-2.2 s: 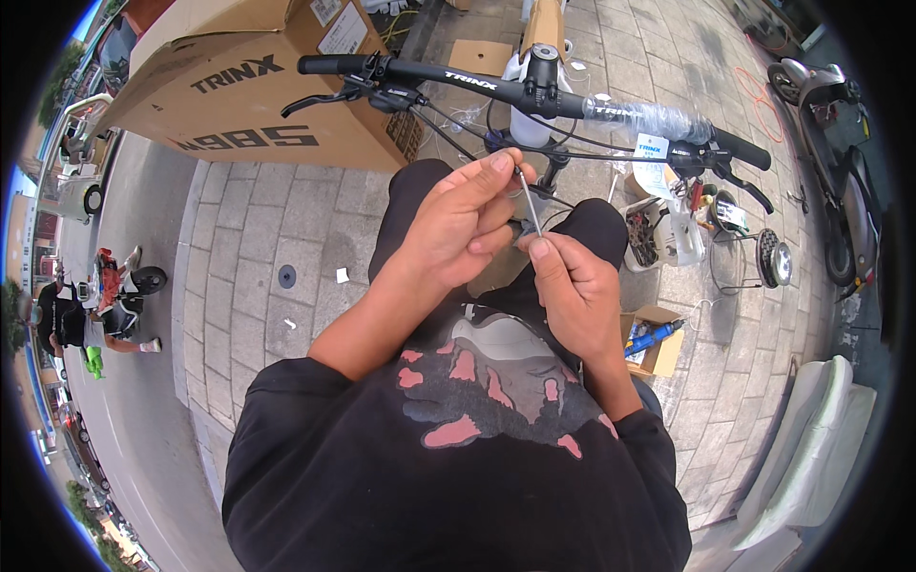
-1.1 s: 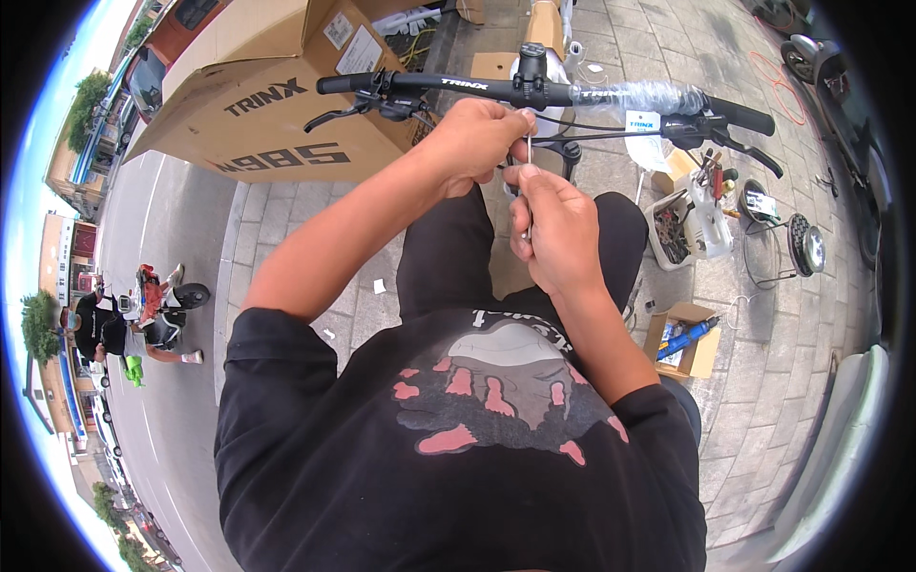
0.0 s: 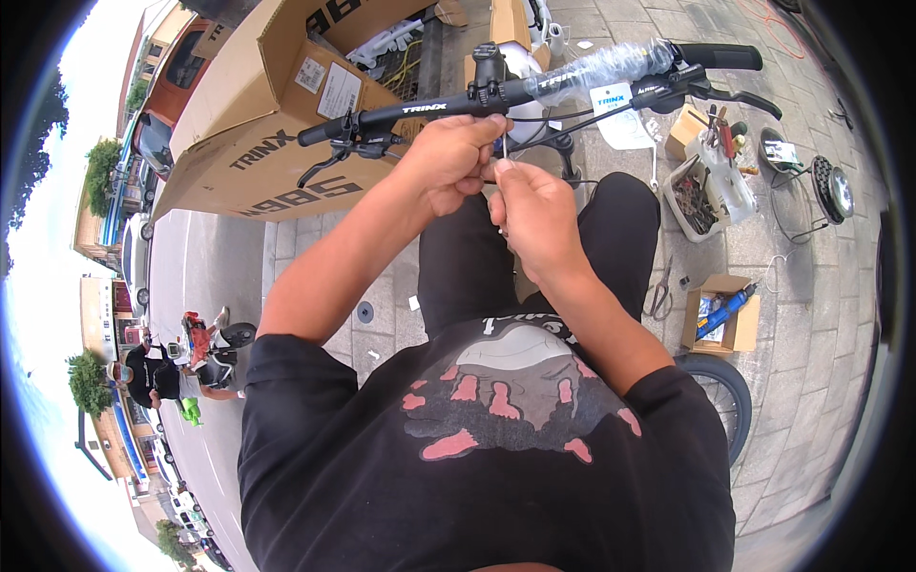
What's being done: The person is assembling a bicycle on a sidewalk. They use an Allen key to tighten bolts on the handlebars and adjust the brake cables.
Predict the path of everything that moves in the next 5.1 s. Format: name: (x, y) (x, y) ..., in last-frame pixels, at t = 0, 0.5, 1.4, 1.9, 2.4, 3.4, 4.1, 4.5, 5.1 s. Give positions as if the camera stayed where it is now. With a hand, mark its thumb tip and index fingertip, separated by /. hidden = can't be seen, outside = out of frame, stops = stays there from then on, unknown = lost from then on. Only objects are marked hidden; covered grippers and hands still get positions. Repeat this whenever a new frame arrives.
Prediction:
silver L-shaped Allen key: (504, 172) (499, 182) (476, 189) (490, 187) (516, 175) (527, 193) (523, 174) (532, 177) (535, 169)
left hand: (498, 119)/(509, 131) (496, 125)/(504, 142) (500, 123)/(491, 144) (458, 203)/(473, 243) (508, 219)/(512, 260) (533, 230)/(544, 268) (518, 204)/(543, 252) (543, 209)/(548, 229) (513, 192)/(545, 241)
right hand: (502, 166)/(485, 182) (499, 149)/(479, 167) (472, 179)/(481, 207) (496, 177)/(479, 195) (524, 171)/(501, 186) (535, 163)/(525, 180) (542, 159)/(544, 176) (548, 152)/(539, 166) (553, 148)/(542, 166)

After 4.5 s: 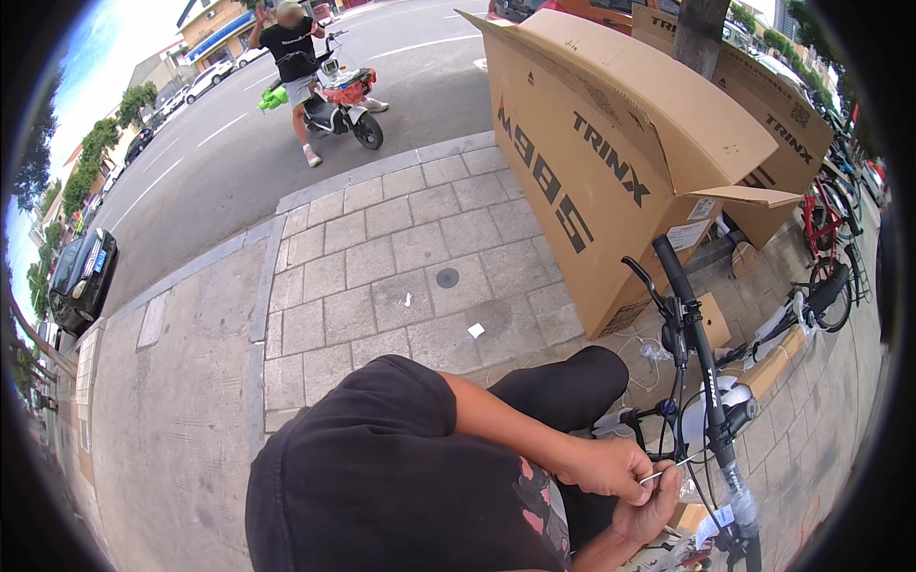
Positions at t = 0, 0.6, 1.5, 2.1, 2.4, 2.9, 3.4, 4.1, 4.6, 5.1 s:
silver L-shaped Allen key: (664, 472) (672, 475) (673, 469) (670, 474) (668, 471) (668, 471) (669, 476) (672, 469) (669, 476) (640, 487)
left hand: (649, 500)/(631, 501) (660, 478)/(624, 504) (657, 492)/(621, 496) (655, 491)/(608, 501) (647, 496)/(629, 480) (655, 493)/(612, 502) (638, 497)/(631, 481) (646, 504)/(628, 480) (648, 505)/(626, 489) (643, 450)/(614, 474)
right hand: (681, 469)/(669, 466) (684, 472)/(671, 473) (687, 466)/(670, 472) (688, 472)/(671, 478) (687, 467)/(676, 464) (688, 464)/(670, 465) (691, 467)/(676, 467) (685, 469)/(667, 466) (689, 471)/(676, 466) (658, 473)/(644, 471)

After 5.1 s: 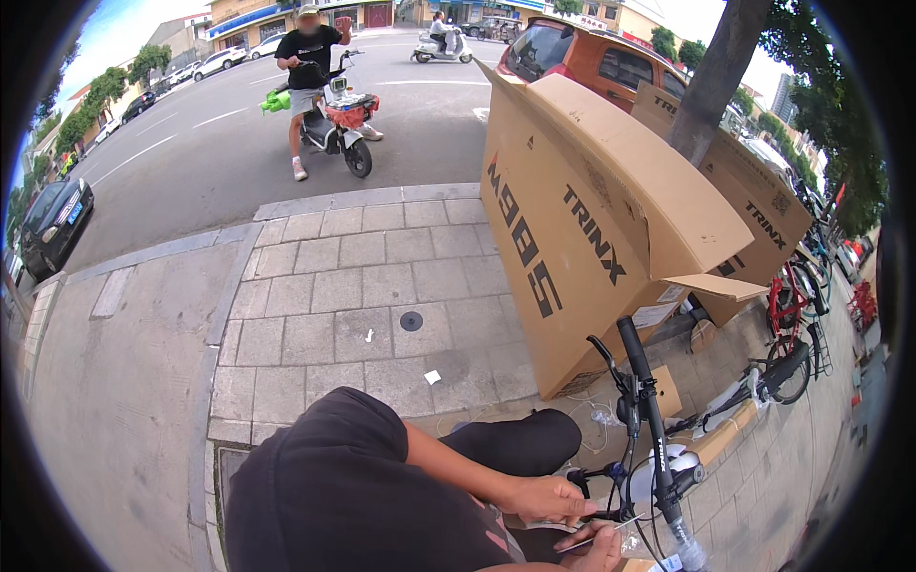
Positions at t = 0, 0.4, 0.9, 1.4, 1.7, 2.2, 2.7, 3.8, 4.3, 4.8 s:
silver L-shaped Allen key: (588, 539) (540, 487) (520, 471) (556, 462) (556, 459) (560, 469) (563, 476) (563, 491) (560, 528) (573, 541)
small dark bolt: hidden hidden hidden hidden (558, 446) (562, 456) (569, 451) (579, 466) hidden hidden
left hand: (593, 506)/(564, 526) (559, 440)/(571, 470) (549, 431)/(555, 455) (550, 441)/(552, 457) (554, 440)/(557, 452) (561, 448)/(562, 458) (570, 434)/(572, 446) (580, 452)/(581, 467) (593, 486)/(583, 500) (623, 511)/(610, 520)
right hand: (606, 528)/(593, 526) (533, 485)/(546, 473) (509, 467)/(525, 469) (552, 449)/(564, 455) (551, 446)/(561, 448) (558, 461)/(563, 462) (558, 484)/(556, 477) (568, 492)/(553, 494) (577, 516)/(558, 519) (590, 542)/(576, 532)

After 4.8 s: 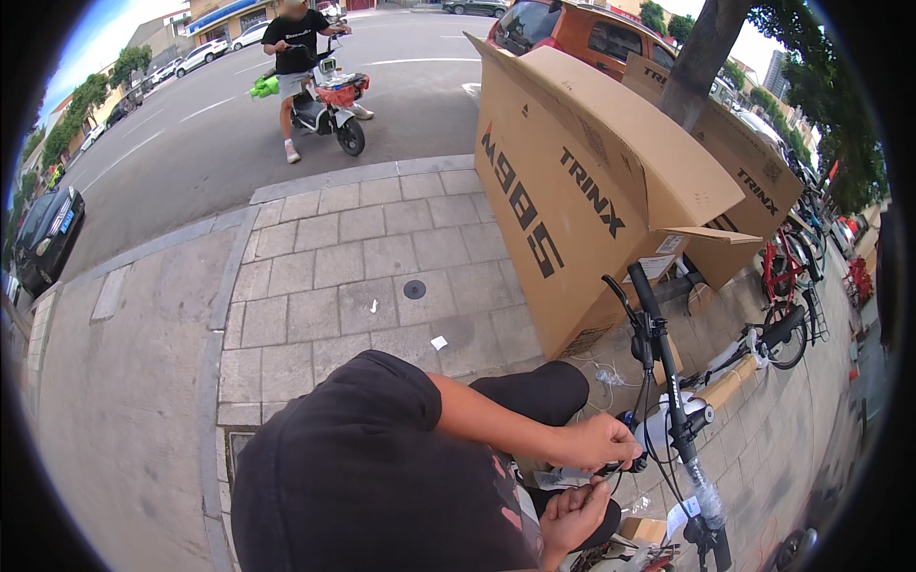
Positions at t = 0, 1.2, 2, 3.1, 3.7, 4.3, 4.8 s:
silver L-shaped Allen key: (594, 486) (620, 455) (619, 450) (627, 461) stops
left hand: (640, 450)/(628, 462) (658, 426)/(638, 433) (664, 426)/(650, 427) (592, 486)/(581, 472) (606, 455)/(592, 486) (589, 484)/(583, 471) (599, 477)/(584, 486)
right hand: (611, 486)/(595, 477) (632, 448)/(622, 439) (633, 442)/(622, 433) (637, 457)/(626, 457) (647, 461)/(632, 454) (636, 459)/(622, 464) (642, 458)/(628, 449)

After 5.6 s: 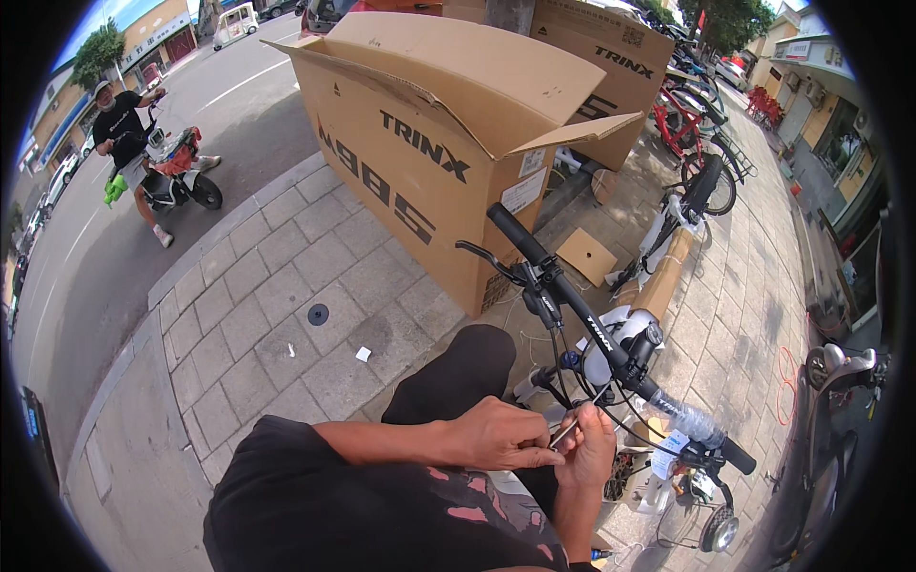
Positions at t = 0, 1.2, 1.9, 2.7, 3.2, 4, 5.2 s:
silver L-shaped Allen key: (575, 423) (572, 410) (576, 400) (574, 416) (574, 406) (581, 400) (580, 419)
left hand: (552, 462)/(535, 446) (543, 401)/(531, 436) (554, 428)/(547, 441) (544, 430)/(557, 424) (550, 407)/(552, 403) (558, 425)/(544, 428) (565, 437)/(542, 447)
right hand: (591, 407)/(581, 415) (593, 398)/(581, 397) (599, 389)/(586, 387) (594, 394)/(581, 424) (593, 402)/(585, 420) (579, 397)/(579, 387) (598, 403)/(578, 406)

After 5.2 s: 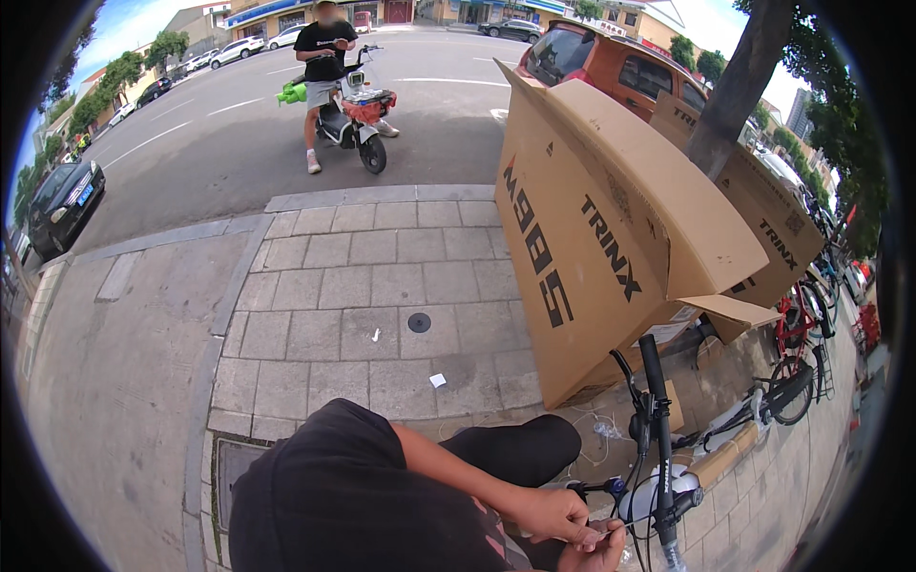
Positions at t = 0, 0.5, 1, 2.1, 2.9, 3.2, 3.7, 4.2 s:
silver L-shaped Allen key: (607, 535) (610, 529) (604, 531) (610, 527) (612, 531) (617, 521) (610, 538) outside
left hand: (591, 542)/(565, 541) (581, 544)/(582, 534) (576, 543)/(577, 536) (590, 538)/(558, 541) (584, 544)/(573, 531) (585, 539)/(591, 533) (595, 538)/(614, 522) (655, 477)/(685, 471)
right hand: (626, 530)/(610, 525) (628, 527)/(607, 527) (619, 524)/(599, 528) (614, 530)/(592, 542) (627, 524)/(605, 528) (629, 520)/(607, 524) (632, 524)/(614, 525) (630, 557)/(631, 542)

